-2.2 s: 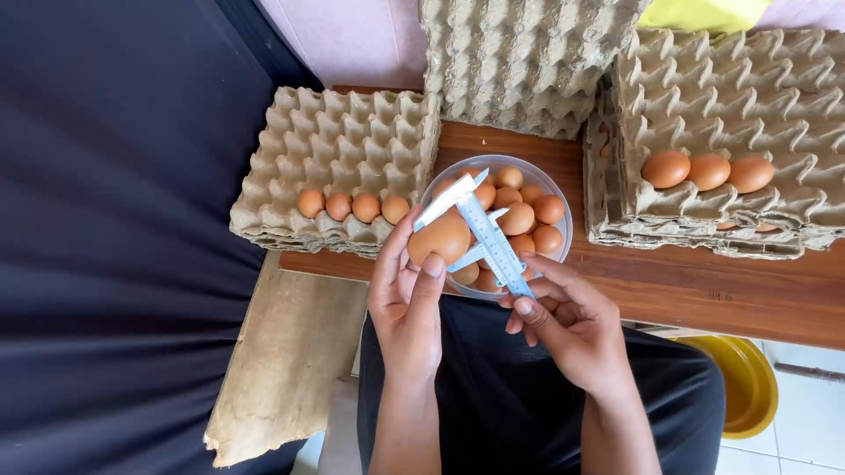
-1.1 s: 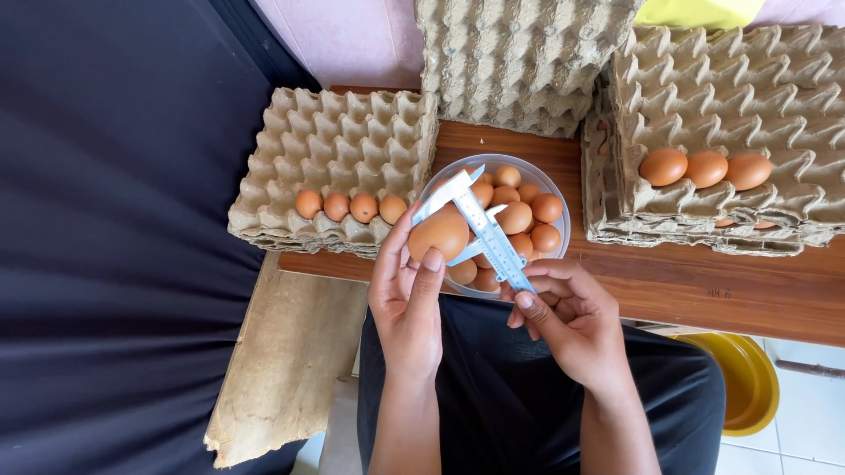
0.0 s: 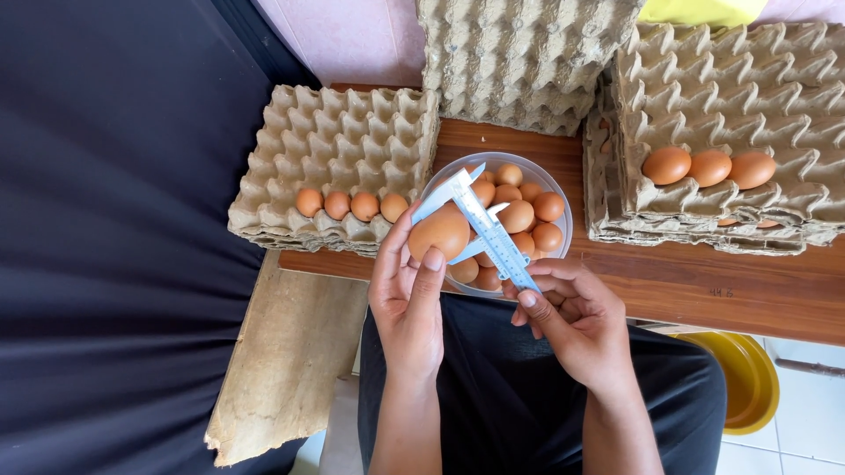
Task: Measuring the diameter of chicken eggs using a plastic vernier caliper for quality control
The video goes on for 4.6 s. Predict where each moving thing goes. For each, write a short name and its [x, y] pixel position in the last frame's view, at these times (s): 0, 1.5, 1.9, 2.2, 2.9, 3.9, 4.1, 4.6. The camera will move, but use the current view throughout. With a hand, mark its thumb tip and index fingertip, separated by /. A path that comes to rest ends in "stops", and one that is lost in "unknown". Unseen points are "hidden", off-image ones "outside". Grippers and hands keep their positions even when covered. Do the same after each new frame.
light blue plastic vernier caliper: [486, 228] [486, 229] [485, 229] [494, 225] [579, 212] [831, 201] outside [793, 120]
brown chicken egg: [438, 232] [437, 233] [438, 231] [441, 230] [504, 253] [728, 228] [824, 184] [784, 168]
left hand: [434, 255]/[411, 209] [433, 256]/[411, 209] [434, 253]/[412, 207] [437, 252]/[414, 202] [494, 263]/[496, 214] [513, 260]/[503, 225] [495, 250]/[477, 220] [496, 251]/[477, 223]
right hand: [524, 297]/[528, 271] [523, 297]/[527, 271] [523, 297]/[527, 271] [532, 295]/[536, 269] [567, 268]/[553, 255] [732, 254]/[749, 213] [806, 207]/outside [779, 189]/[806, 154]

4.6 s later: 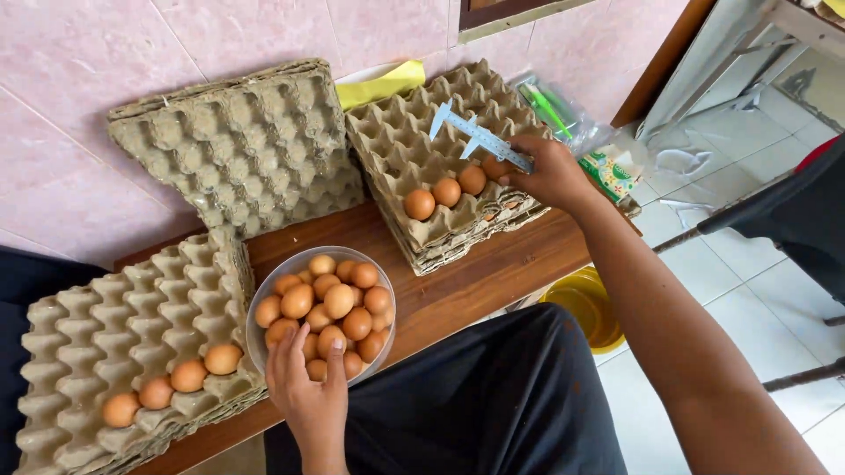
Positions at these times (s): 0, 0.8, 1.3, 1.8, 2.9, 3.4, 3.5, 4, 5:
light blue plastic vernier caliper: [481, 137] [489, 124] [472, 338] [484, 340] [450, 348] [429, 357] [428, 359] [456, 350] [399, 324]
brown chicken egg: [297, 301] [297, 301] [297, 301] [297, 301] [297, 301] [299, 304] [300, 300] [303, 298] [302, 321]
left hand: [337, 343]/[307, 328] [343, 346]/[315, 331] [347, 342]/[320, 328] [343, 346]/[321, 333] [293, 366]/[276, 349] [308, 324]/[304, 286] [314, 324]/[308, 290] [309, 315]/[316, 283] [273, 328]/[286, 289]
right hand: [503, 183]/[502, 154] [498, 173]/[518, 138] [490, 376]/[486, 359] [498, 381]/[496, 370] [466, 386]/[468, 372] [448, 394]/[445, 380] [448, 396]/[445, 382] [475, 391]/[471, 376] [435, 385]/[418, 338]

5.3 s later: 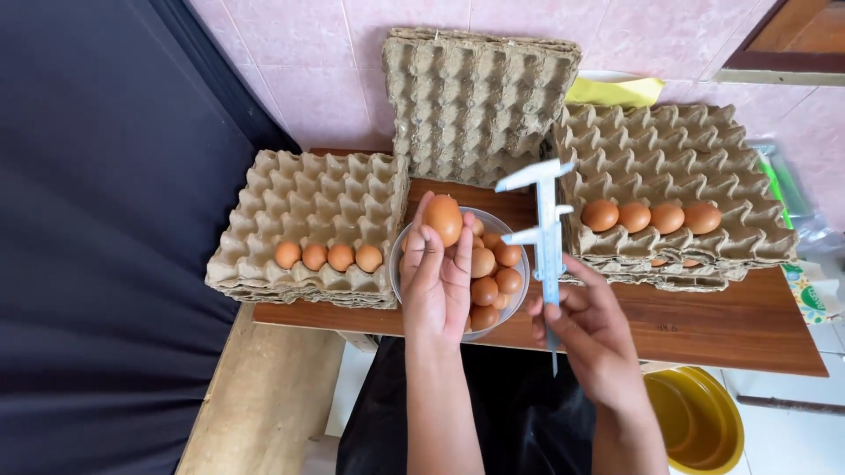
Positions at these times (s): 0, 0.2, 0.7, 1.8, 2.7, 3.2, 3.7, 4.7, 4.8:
light blue plastic vernier caliper: [548, 232] [566, 190] [529, 254] [470, 258] [483, 256] stops
brown chicken egg: [441, 220] [422, 216] [435, 255] [428, 257] [449, 250] stops
left hand: [424, 231]/[430, 197] [415, 231]/[407, 190] [431, 274]/[424, 226] [432, 275]/[411, 233] [452, 263]/[432, 229] [453, 262]/[433, 228] [448, 263]/[427, 230] stops
right hand: [549, 314]/[561, 258] [568, 283]/[581, 221] [545, 334]/[548, 286] [500, 326]/[505, 298] [512, 324]/[517, 306] [513, 325]/[517, 304] [510, 325]/[513, 302] [513, 320]/[515, 298] [514, 319]/[515, 299]

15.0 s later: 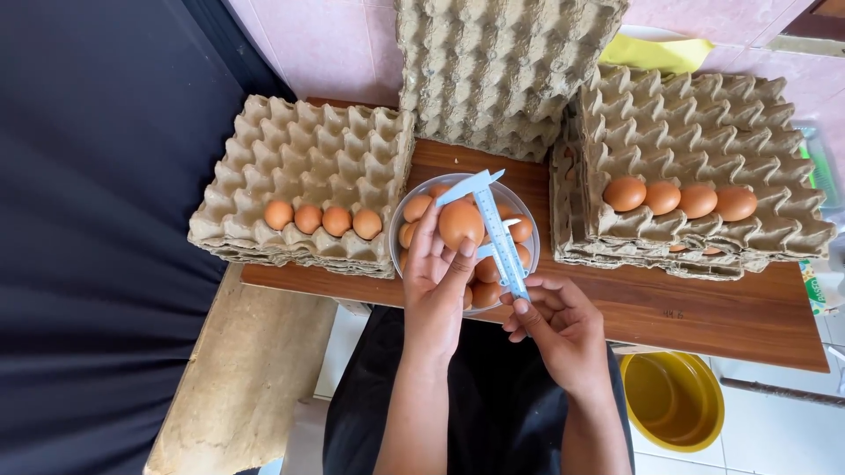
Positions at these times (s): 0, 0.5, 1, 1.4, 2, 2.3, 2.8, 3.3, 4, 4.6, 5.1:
light blue plastic vernier caliper: [496, 231] [502, 228] [497, 233] [489, 236] [483, 237] [482, 237] [479, 234] [485, 230] stops
brown chicken egg: [461, 226] [444, 227] [448, 228] [450, 228] [444, 229] [443, 229] [440, 226] [447, 224] stops
left hand: [470, 247]/[439, 198] [453, 237]/[429, 197] [447, 238]/[436, 197] [446, 242]/[438, 203] [441, 242]/[428, 202] [440, 242]/[429, 205] [437, 241]/[427, 199] [445, 238]/[434, 196] [448, 242]/[434, 196] [463, 244]/[436, 208] [460, 239]/[435, 200]

